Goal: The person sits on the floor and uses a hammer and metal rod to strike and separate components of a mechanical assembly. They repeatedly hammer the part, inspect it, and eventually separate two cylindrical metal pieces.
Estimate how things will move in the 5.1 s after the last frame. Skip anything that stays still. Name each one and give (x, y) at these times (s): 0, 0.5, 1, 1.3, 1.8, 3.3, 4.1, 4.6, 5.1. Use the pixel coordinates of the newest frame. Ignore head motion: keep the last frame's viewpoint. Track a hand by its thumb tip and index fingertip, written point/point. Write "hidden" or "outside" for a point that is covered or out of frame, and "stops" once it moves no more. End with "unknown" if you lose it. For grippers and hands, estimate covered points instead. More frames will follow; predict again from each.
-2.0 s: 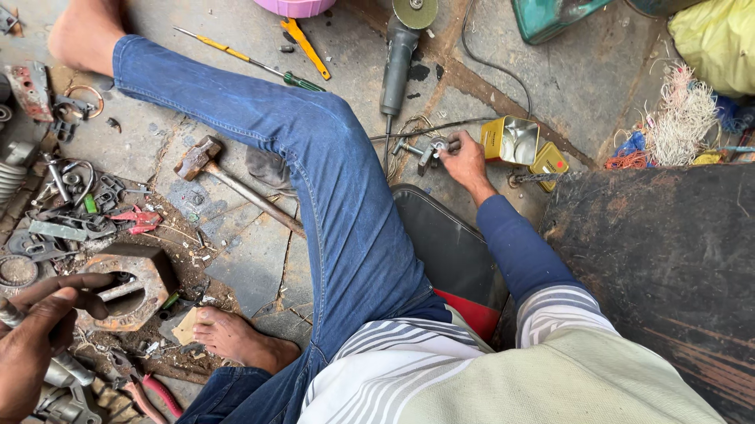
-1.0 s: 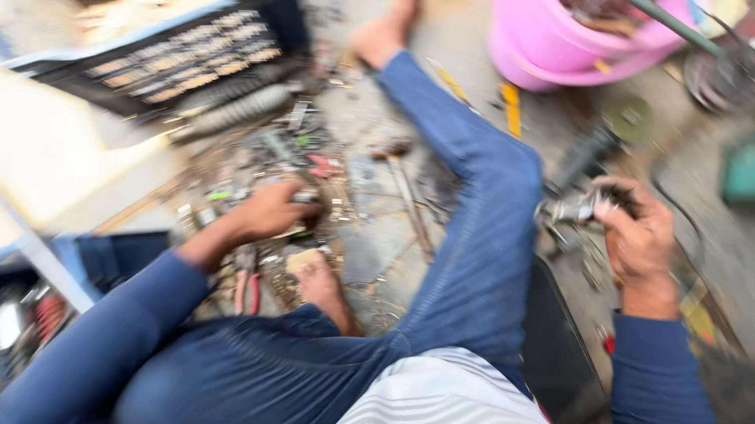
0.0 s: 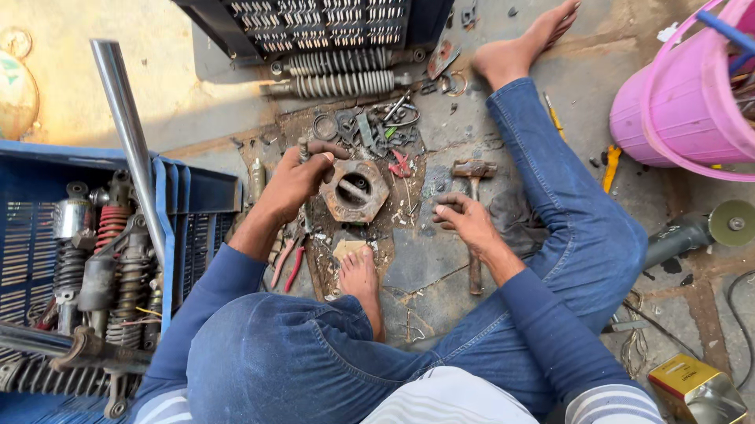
long thin steel rod: (303, 153) (294, 211) (299, 217) (295, 218) (299, 218) (315, 210) stops
left hand: (330, 163)/(344, 163) (309, 194)/(317, 194) (301, 194)/(309, 194) (298, 193)/(307, 192) (304, 194)/(311, 194) (313, 203)/(299, 188) (316, 149)/(331, 167) (321, 153)/(329, 174) (321, 153)/(324, 174)
right hand: (437, 208)/(435, 200) (370, 186)/(369, 180) (341, 168)/(346, 171) (339, 165)/(345, 168) (371, 121)/(378, 108) (332, 186)/(322, 172) (315, 193)/(317, 195) (319, 193)/(321, 194) (323, 189)/(327, 175)

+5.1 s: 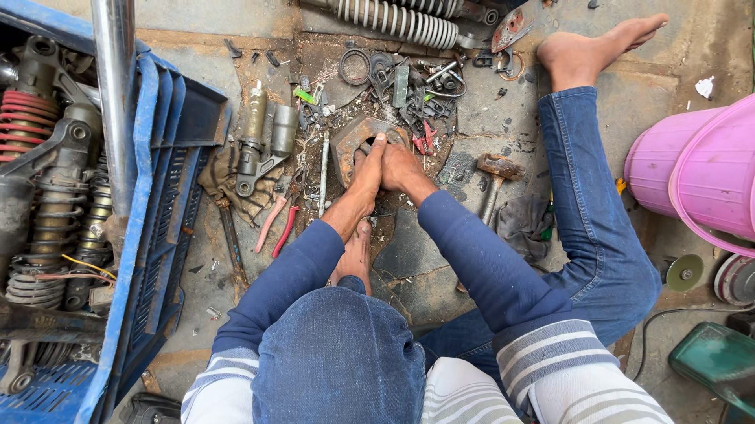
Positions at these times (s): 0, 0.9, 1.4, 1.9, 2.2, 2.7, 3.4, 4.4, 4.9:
small metal collar ring: hidden hidden hidden hidden hidden hidden (382, 161) (416, 185) (461, 222)
left hand: (383, 128)/(362, 145) (379, 133)/(370, 138) (389, 135)/(361, 141) (394, 136)/(367, 155) (407, 148)/(366, 154) (386, 138)/(365, 148) (370, 132)/(383, 143) (410, 199)/(412, 196) (372, 242)/(371, 243)
right hand: (366, 169)/(371, 150) (373, 180)/(368, 148) (372, 154)/(367, 134) (378, 173)/(375, 146) (379, 163)/(380, 148) (380, 167)/(376, 148) (388, 153)/(382, 143) (431, 183)/(415, 173) (478, 209)/(457, 188)

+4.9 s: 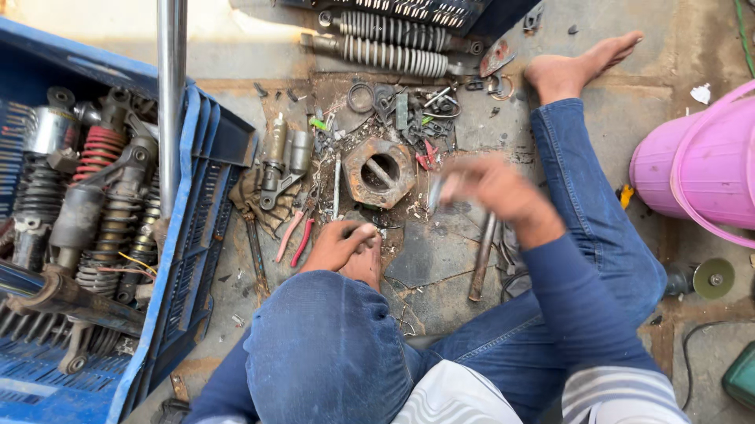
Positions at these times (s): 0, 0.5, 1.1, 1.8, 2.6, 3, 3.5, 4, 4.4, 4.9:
small metal collar ring: (434, 193) (479, 187) (513, 206) hidden hidden hidden hidden (477, 183) (470, 180) (429, 184)
shock absorber body with side reservoir: (283, 159) (283, 159) (283, 159) (283, 159) (283, 159) (296, 141) (376, 176) (413, 196) (409, 198) (400, 203)
left hand: (369, 229)/(370, 233) (322, 230)/(342, 233) outside (52, 379)/(60, 355) (314, 168)/(265, 146) (318, 162)/(268, 138) (387, 211)/(364, 144) (398, 227)/(414, 157) (392, 229)/(405, 157) (389, 227)/(401, 156)
right hand: (446, 179)/(429, 164) (477, 190)/(472, 173) (518, 208)/(510, 193) (507, 207)/(503, 197) (485, 208)/(486, 197) (479, 206)/(483, 193) (457, 204)/(453, 180) (447, 189)/(454, 169) (441, 195)/(455, 158) (416, 206)/(425, 166)

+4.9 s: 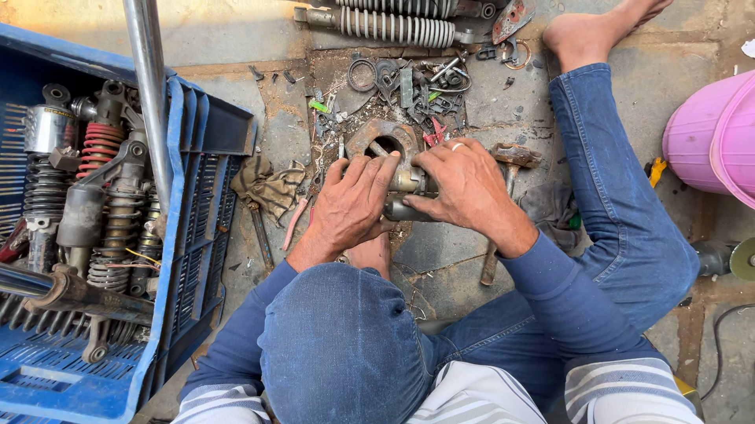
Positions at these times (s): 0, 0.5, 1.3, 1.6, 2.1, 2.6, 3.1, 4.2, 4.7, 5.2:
small metal collar ring: (422, 180) (423, 187) (417, 193) (415, 197) (415, 203) (467, 182) (470, 197) (569, 214) outside (668, 394)
shock absorber body with side reservoir: (399, 194) (397, 200) (395, 210) (391, 214) (388, 216) (349, 203) (343, 226) (372, 141) (365, 45) (379, 90)
left hand: (383, 224)/(391, 152) (381, 229)/(382, 158) (379, 245)/(383, 162) (371, 241)/(381, 178) (365, 238)/(378, 184) (339, 238)/(322, 180) (349, 261)/(319, 211) (353, 152)/(383, 145) (339, 60)/(393, 54) (368, 65)/(410, 72)
right hand: (410, 204)/(418, 160) (407, 212)/(418, 167) (412, 208)/(411, 178) (408, 217)/(416, 188) (405, 217)/(403, 193) (457, 205)/(457, 169) (468, 215)/(473, 178) (562, 222)/(562, 205) outside (695, 393)/(689, 388)

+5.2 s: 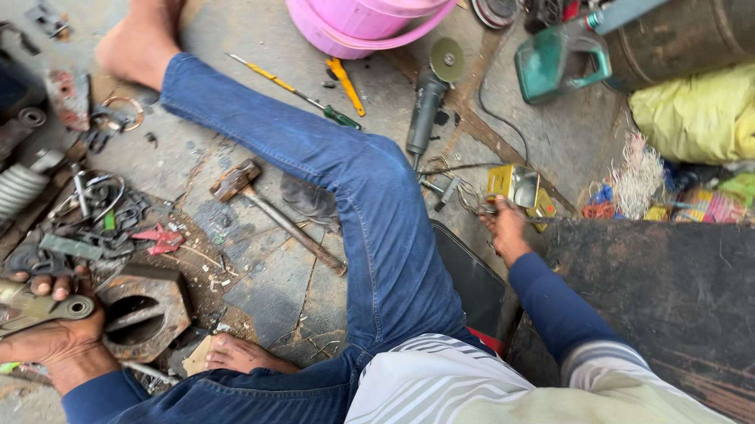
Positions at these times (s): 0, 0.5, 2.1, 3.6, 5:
small metal collar ring: (490, 207) (459, 207) hidden hidden hidden
shock absorber body with side reservoir: (30, 309) (39, 298) (282, 338) (199, 273) (198, 255)
left hand: outside/(19, 278) outside/(32, 263) (287, 389)/(201, 382) (227, 336)/(151, 301) (184, 284)/(143, 263)
right hand: (498, 191)/(494, 189) (462, 183)/(463, 189) (631, 196)/(636, 187) (250, 262)/(220, 239) (249, 230)/(226, 239)

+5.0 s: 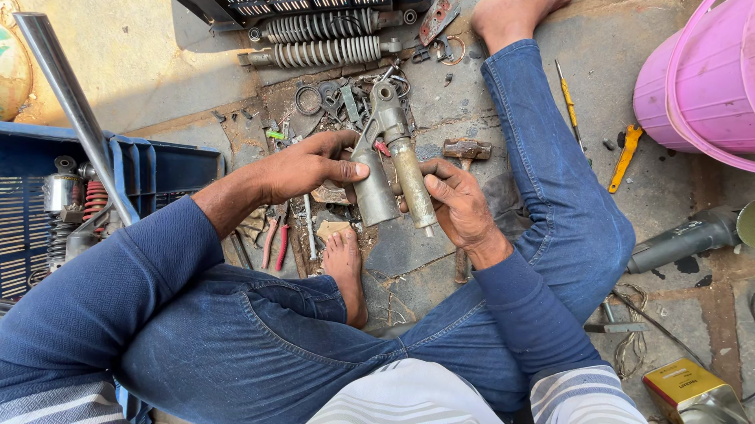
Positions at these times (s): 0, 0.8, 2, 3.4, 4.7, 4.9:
shock absorber body with side reservoir: (387, 163) (390, 170) (377, 163) (378, 164) (374, 172) (374, 177)
left hand: (364, 170)/(355, 139) (368, 156)/(362, 149) (368, 169)/(345, 165) (369, 166)/(344, 170) (362, 145)/(355, 156) (357, 147)/(355, 145)
right hand: (430, 177)/(410, 170) (430, 176)/(410, 177) (406, 188)/(398, 170) (407, 186)/(398, 173) (401, 195)/(397, 166) (400, 198)/(391, 172)

